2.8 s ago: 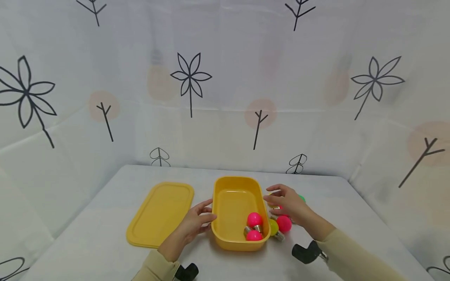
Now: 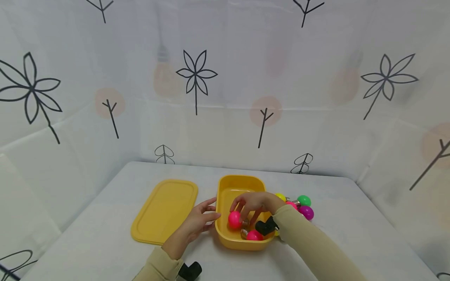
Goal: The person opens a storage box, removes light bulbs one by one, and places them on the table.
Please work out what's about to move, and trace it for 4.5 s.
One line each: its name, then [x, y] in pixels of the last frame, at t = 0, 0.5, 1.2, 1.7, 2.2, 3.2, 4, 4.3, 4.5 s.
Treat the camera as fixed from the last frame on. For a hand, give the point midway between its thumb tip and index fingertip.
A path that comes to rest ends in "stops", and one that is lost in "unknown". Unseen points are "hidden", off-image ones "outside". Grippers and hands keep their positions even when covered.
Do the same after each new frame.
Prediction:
pink light bulb: [236, 220] [241, 210] [261, 208] [276, 210] [291, 213] [308, 226] stops
right hand: [241, 218] [245, 208] [264, 206] [281, 209] [296, 211] [314, 224] [316, 227] [319, 226] [321, 222]

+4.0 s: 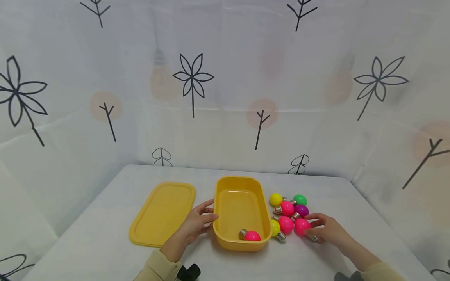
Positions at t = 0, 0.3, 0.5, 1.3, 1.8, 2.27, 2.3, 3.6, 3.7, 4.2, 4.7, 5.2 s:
pink light bulb: [251, 236] [251, 236] [251, 236] [251, 236] [251, 236] [251, 236] [251, 236] [251, 236] [251, 236] [251, 234] [250, 222] [257, 214]
right hand: [312, 226] [315, 226] [316, 221] [303, 211] [288, 206] [274, 202] [273, 202] [249, 229] [250, 231] [255, 235] [254, 222] [263, 215]

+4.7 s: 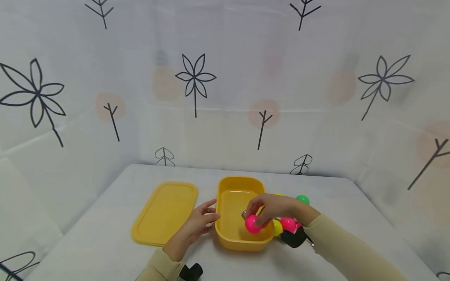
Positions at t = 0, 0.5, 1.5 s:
pink light bulb: [252, 222] [259, 214] [297, 232]
right hand: [256, 223] [265, 215] [303, 234]

